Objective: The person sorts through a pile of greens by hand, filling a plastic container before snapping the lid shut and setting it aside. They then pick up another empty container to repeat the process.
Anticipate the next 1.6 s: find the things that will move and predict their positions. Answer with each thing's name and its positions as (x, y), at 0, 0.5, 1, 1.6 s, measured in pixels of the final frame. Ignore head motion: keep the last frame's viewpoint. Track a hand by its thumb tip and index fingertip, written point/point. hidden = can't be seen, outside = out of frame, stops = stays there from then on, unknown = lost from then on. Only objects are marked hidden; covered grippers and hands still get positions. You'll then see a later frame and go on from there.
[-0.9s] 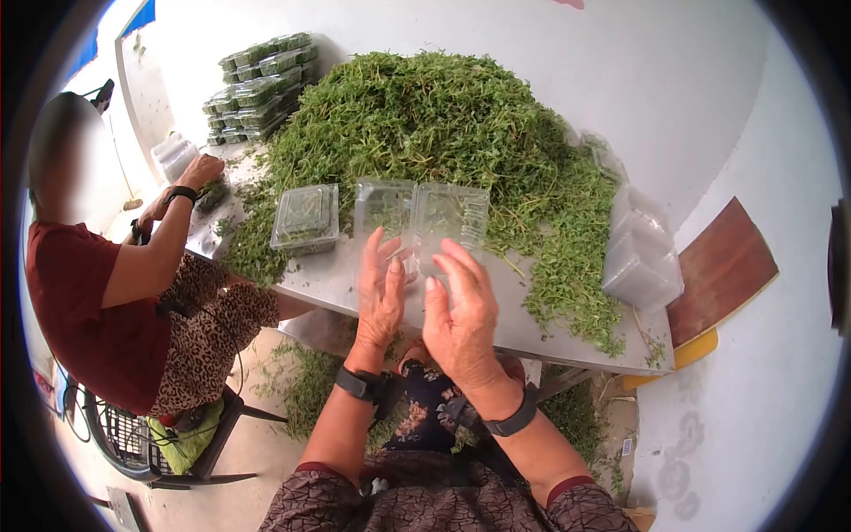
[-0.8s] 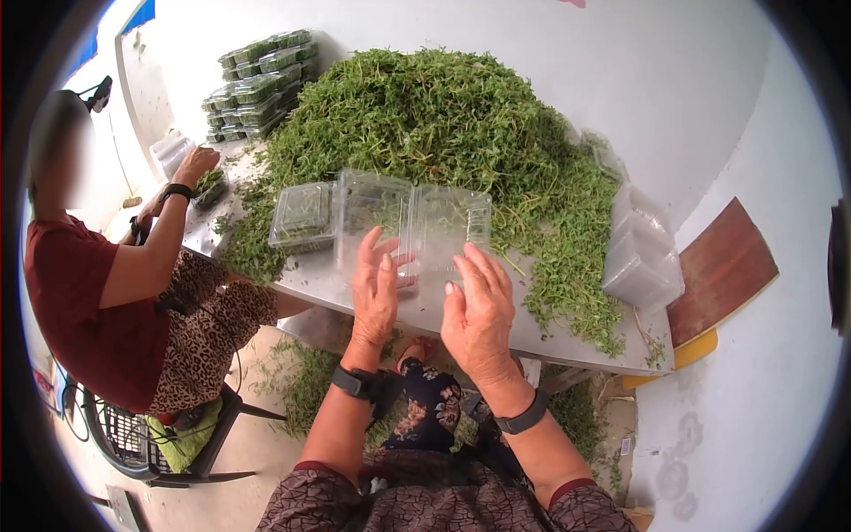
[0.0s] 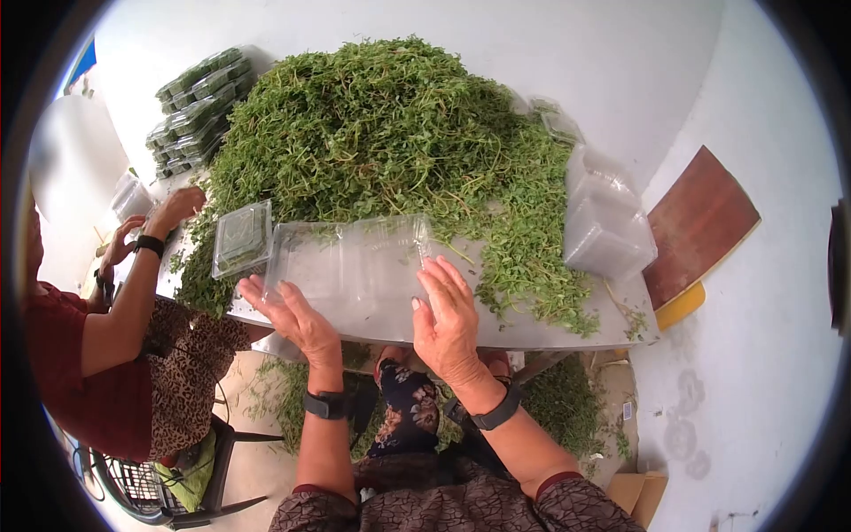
left hand: (280, 284)/(241, 284) (297, 291)/(249, 279) (362, 289)/(360, 266) (393, 293)/(381, 282)
right hand: (422, 304)/(424, 272) (427, 301)/(428, 275) (424, 304)/(425, 273) (503, 287)/(516, 248)

